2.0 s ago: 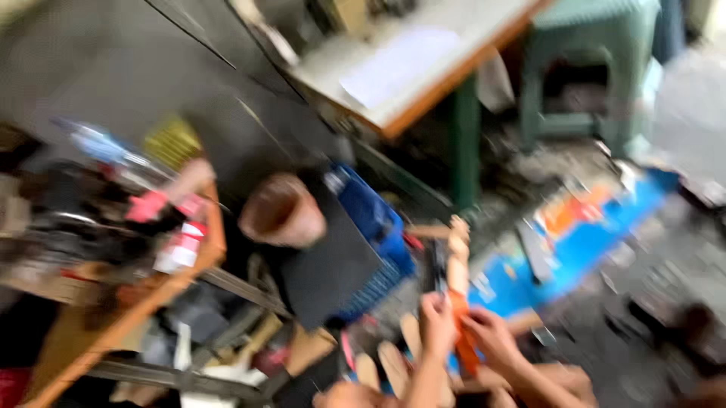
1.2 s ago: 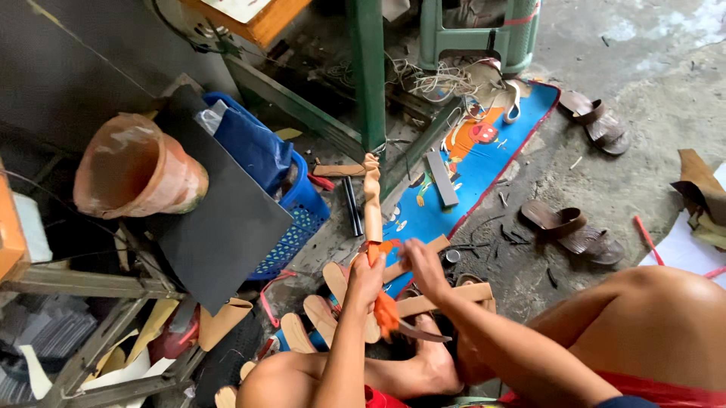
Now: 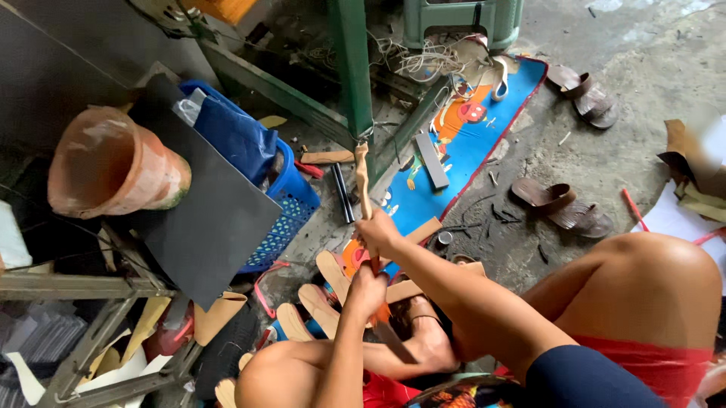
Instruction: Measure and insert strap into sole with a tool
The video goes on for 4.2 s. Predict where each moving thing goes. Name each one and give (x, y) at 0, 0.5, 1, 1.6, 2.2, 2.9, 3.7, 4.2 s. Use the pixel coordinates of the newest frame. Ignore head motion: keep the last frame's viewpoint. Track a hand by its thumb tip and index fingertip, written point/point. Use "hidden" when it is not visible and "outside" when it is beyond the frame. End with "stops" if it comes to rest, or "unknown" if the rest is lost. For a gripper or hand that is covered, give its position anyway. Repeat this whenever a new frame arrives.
tan leather strap: (364, 190) (364, 215) (368, 218) (373, 255) (374, 272) (374, 291) (372, 309) (373, 317)
grey filler strip: (391, 340) (378, 343) (375, 347) (380, 337) (381, 355) (382, 380) (378, 401) hidden
left hand: (386, 274)/(381, 270) (379, 289)/(383, 285) (373, 283)/(381, 302) (392, 335)/(399, 345) (371, 359)/(387, 347) (386, 388)/(395, 380) (387, 394)/(379, 399) (382, 403)/(366, 383)
right hand: (360, 226)/(360, 228) (376, 278)/(377, 260) (384, 279)/(389, 277) (391, 328)/(395, 326) (395, 352)/(398, 351) (382, 386)/(400, 382) (380, 406)/(396, 403) (389, 406)/outside

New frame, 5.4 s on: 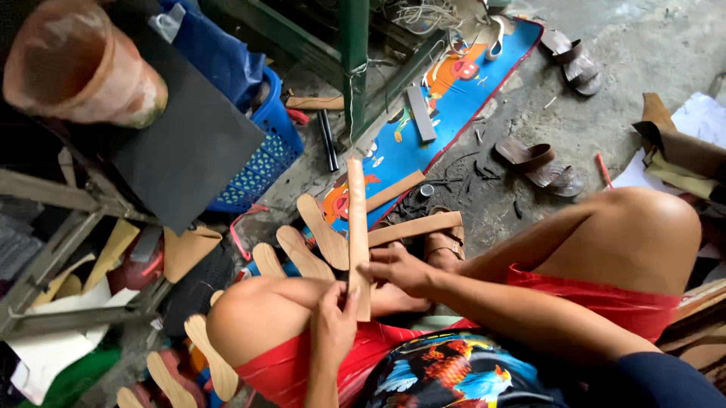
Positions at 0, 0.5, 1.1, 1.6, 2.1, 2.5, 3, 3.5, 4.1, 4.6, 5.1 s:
tan leather strap: (358, 238) (364, 237) (403, 211) (431, 221) (428, 227) (481, 257) (449, 254) (384, 204) (376, 192) (386, 191) (394, 222)
orange plastic pulling tool: hidden hidden (365, 158) (386, 151) (378, 152) (404, 165) (376, 148) stops
left hand: (358, 290)/(355, 299) (374, 300)/(372, 296) (387, 165)/(380, 165) (410, 173)/(410, 174) (404, 176)/(404, 172) (452, 212)/(455, 209) (409, 209)/(415, 202) (344, 171)/(352, 165) (351, 193)/(349, 182) (377, 188)/(379, 184) (386, 193)/(391, 188)
right hand: (361, 266)/(362, 277) (346, 179)/(342, 195) (393, 209)/(401, 213) (419, 205)/(417, 217) (454, 278)/(458, 294) (528, 331)/(539, 343) (510, 318)/(520, 321) (400, 214)/(419, 227) (399, 193)/(388, 178) (398, 191)/(389, 194) (400, 183)/(393, 194)

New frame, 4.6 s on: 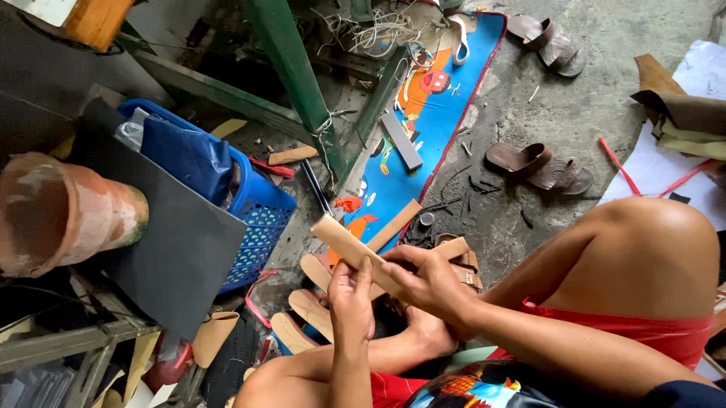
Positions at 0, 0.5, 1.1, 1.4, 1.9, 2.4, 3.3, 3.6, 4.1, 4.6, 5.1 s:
tan leather strap: (374, 263) (391, 294) (390, 278) (408, 271) (635, 274) (610, 260) (593, 258) (581, 252) (587, 255) (612, 267) (416, 298)
left hand: (365, 260)/(367, 252) (376, 262)/(380, 253) (387, 266)/(391, 261) (404, 275)/(405, 267) (508, 267)/(495, 237) (531, 256)/(522, 263) (472, 245)/(463, 256) (462, 238)/(461, 231) (444, 237)/(445, 243) (491, 268)/(470, 251) (397, 246)/(412, 254)
right hand: (385, 266)/(377, 268) (386, 253)/(382, 265) (389, 243)/(387, 236) (408, 238)/(412, 241) outside (704, 267)/(702, 275) outside outside/(725, 263) outside outside (478, 214)/(421, 197)

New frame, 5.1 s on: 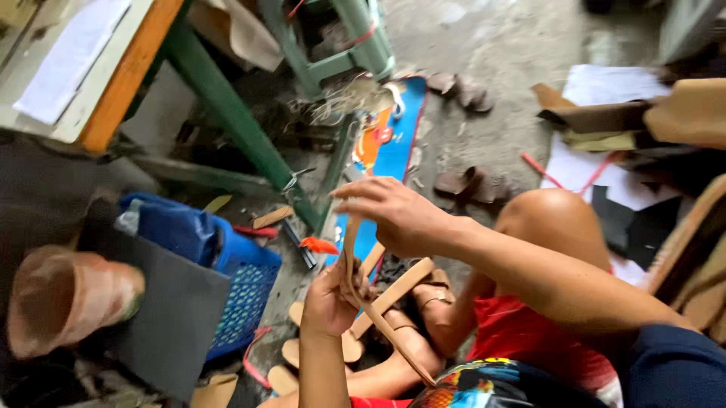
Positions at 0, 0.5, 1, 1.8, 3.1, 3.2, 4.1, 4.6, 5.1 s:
tan leather strap: (357, 297) (285, 307) (253, 299) (265, 282) (288, 282) (292, 284) (315, 288) (316, 290) (396, 297)
left hand: (342, 260)/(356, 265) (312, 275)/(317, 257) (311, 284)/(312, 275) (278, 285)/(278, 279) (278, 289)/(278, 288) (290, 287)/(288, 286) (294, 279)/(305, 267) (260, 303)/(254, 300) (335, 300)/(328, 300)
right hand: (387, 219)/(337, 212) (324, 240)/(323, 242) (325, 266)/(324, 266) (329, 274)/(332, 276) (333, 288)/(333, 282) (327, 293)/(323, 281) (326, 291)/(335, 298) (374, 276)/(378, 273) (418, 282)/(426, 269)

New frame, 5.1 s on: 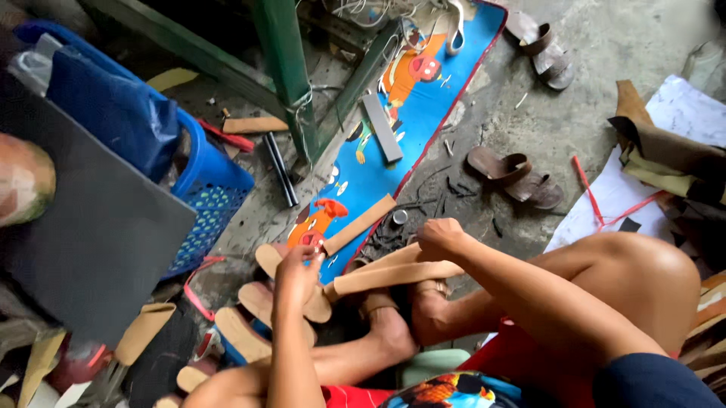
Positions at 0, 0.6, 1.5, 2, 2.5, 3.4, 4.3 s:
tan leather strap: (358, 226) (356, 222) (363, 226) (357, 256) (391, 268) (362, 286) (364, 284)
orange plastic pulling tool: (331, 209) (331, 209) (330, 200) (333, 205) (328, 198) (321, 171) (321, 175)
left hand: (324, 254)/(313, 251) (346, 255)/(336, 244) (347, 204)/(333, 196) (320, 233)/(295, 193) (328, 202)/(317, 185) (319, 172)/(316, 185) (327, 170)/(322, 182)
right hand: (418, 257)/(429, 245) (378, 210)/(387, 205) (343, 216)/(336, 204) (336, 220)/(336, 223) (357, 199)/(361, 209) (327, 215)/(321, 235) (336, 211)/(331, 225)

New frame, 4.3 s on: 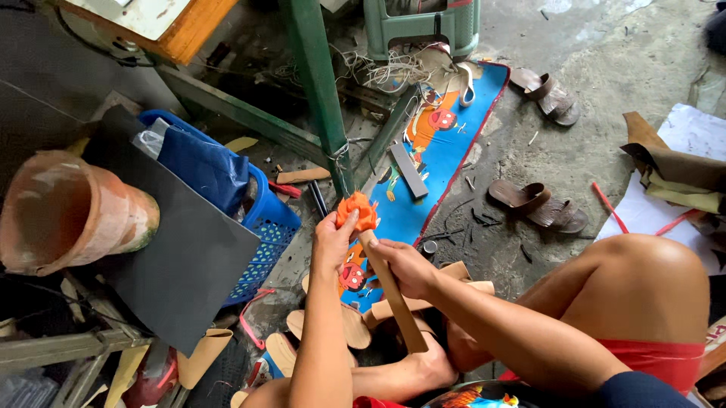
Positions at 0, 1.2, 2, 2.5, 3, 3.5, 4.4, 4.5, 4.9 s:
tan leather strap: (392, 292) (347, 192) (349, 212) (347, 212) (353, 209) stops
orange plastic pulling tool: (356, 212) (367, 223) (362, 295) (364, 277) (369, 289) (369, 286) (372, 277) stops
grey filler strip: (408, 170) (408, 170) (408, 163) (409, 182) (443, 162) (409, 255) (398, 284) stops
left hand: (360, 207)/(357, 217) (352, 174)/(351, 184) (363, 269)/(365, 272) (359, 265)/(364, 262) (377, 265)/(368, 257) (355, 254)/(364, 241) (373, 258)/(370, 261) stops
right hand: (369, 240)/(365, 253) (346, 226)/(372, 205) (403, 184)/(420, 182) (424, 188)/(420, 184) (459, 203)/(450, 193) (416, 279)/(418, 263) (377, 258)/(372, 266) (384, 270)/(377, 238) (376, 258)/(369, 273)

